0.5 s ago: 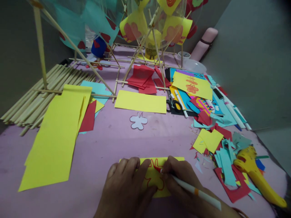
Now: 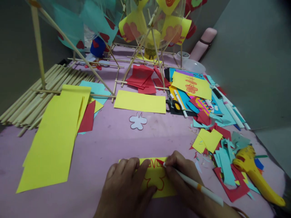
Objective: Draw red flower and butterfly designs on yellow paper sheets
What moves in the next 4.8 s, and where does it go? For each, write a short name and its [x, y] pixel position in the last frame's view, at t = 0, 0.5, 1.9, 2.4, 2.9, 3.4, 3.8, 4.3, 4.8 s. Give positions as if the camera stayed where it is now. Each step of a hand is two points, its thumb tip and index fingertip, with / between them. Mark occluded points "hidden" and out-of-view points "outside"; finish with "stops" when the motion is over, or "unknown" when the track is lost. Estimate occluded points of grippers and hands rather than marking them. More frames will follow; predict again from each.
white marker with red tip: [190, 182] [189, 181] [194, 181] [194, 172] [195, 168] outside outside outside [207, 195]
left hand: [149, 183]/[147, 165] [148, 182]/[147, 166] [146, 182]/[146, 167] [148, 181]/[147, 166] [139, 177]/[144, 171] outside/[156, 206] outside/[159, 205] outside/[158, 197] unknown
right hand: [168, 166]/[169, 172] [166, 166]/[168, 172] [170, 172]/[176, 180] [172, 164]/[173, 169] [175, 159]/[178, 166] [190, 193]/[186, 195] [189, 202]/[181, 198] [176, 195]/[176, 199] [190, 173]/[185, 167]

